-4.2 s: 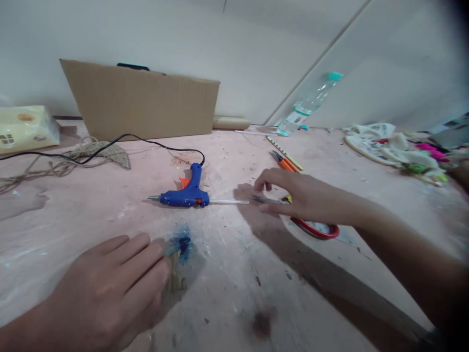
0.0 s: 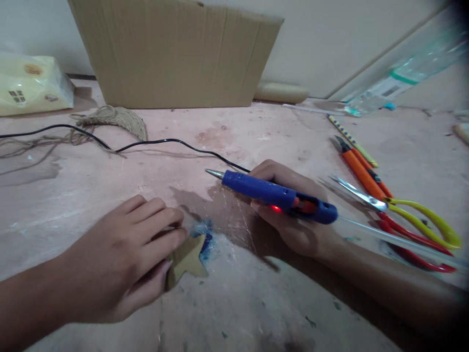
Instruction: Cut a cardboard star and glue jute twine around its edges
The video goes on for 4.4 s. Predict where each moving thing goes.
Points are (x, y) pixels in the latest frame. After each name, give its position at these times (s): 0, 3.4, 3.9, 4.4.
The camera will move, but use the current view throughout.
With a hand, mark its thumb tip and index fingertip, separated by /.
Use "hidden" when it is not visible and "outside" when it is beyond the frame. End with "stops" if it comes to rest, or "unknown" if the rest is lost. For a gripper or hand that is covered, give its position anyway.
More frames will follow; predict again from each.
blue hot glue gun: (277, 196) (262, 193) (265, 197) (268, 227)
cardboard star: (186, 257) (186, 258) (186, 258) (187, 243)
jute twine: (33, 147) hidden outside (50, 222)
right hand: (249, 198)/(251, 199) (249, 200)/(252, 197) (249, 202)/(255, 205) (249, 232)/(248, 222)

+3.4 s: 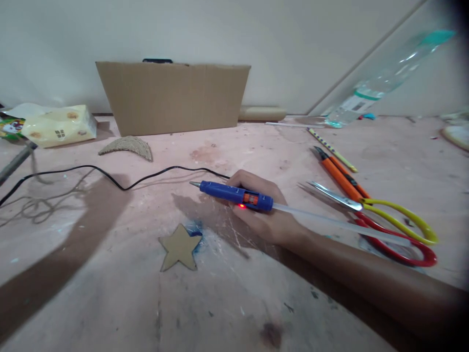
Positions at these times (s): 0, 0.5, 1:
blue hot glue gun: (237, 196) (239, 199) (242, 221)
cardboard star: (180, 248) (180, 248) (182, 238)
jute twine: hidden (65, 209) (92, 209)
right hand: (227, 201)/(231, 199) (227, 203)/(233, 205) (228, 226)/(229, 219)

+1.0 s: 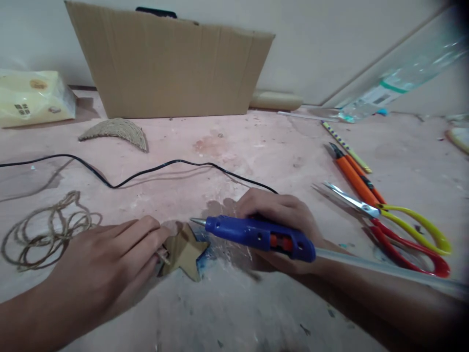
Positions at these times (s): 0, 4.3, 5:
blue hot glue gun: (260, 236) (255, 254) (257, 257)
right hand: (242, 241)/(242, 230) (234, 233)/(242, 239) (231, 235)/(242, 242)

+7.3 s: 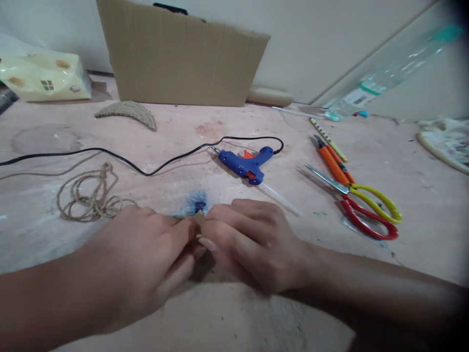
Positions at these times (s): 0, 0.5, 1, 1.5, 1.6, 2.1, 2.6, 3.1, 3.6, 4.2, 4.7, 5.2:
cardboard star: (199, 231) (199, 232) (196, 240) stops
jute twine: (89, 196) (97, 195) (106, 182) (116, 184) stops
left hand: (195, 239)/(175, 263) (198, 240)/(176, 241) (192, 219)/(169, 230) (208, 209)/(179, 225) (210, 215)/(187, 225) (196, 215)/(180, 229) (192, 214)/(177, 230) (191, 213)/(175, 234) (192, 211)/(177, 231) (199, 214)/(178, 232) (192, 213)/(178, 232) (193, 214)/(177, 233)
right hand: (210, 233)/(206, 243) (206, 235)/(213, 253) (213, 246)/(215, 255) (216, 208)/(222, 221) (214, 210)/(220, 223) (214, 214)/(217, 224) (216, 209)/(214, 215) (212, 221)/(209, 215) (207, 228)/(209, 221) (207, 228)/(208, 219) (209, 228)/(209, 221) (211, 224)/(210, 226)

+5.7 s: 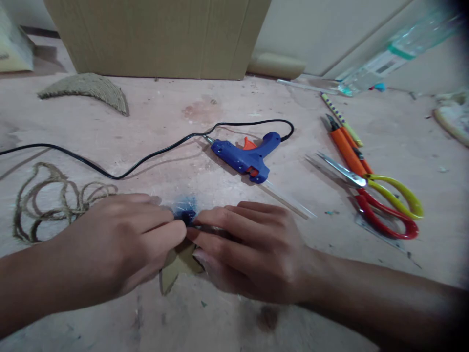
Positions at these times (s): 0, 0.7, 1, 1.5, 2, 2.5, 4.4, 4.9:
jute twine: (50, 201) (50, 202) (50, 202) (49, 202) (48, 202) (49, 202) (47, 202) (38, 197)
left hand: (174, 228)/(157, 255) (169, 230)/(157, 255) (172, 231)/(160, 253) (171, 230)/(163, 251) (174, 228)/(157, 254) (177, 231)/(158, 252) (181, 244)/(169, 248) (167, 264)/(160, 258)
right hand: (198, 247)/(190, 237) (200, 251)/(187, 237) (202, 250)/(188, 243) (213, 231)/(210, 223) (204, 271)/(220, 274) (229, 205)/(236, 216) (223, 215)/(207, 214) (270, 152)/(248, 143)

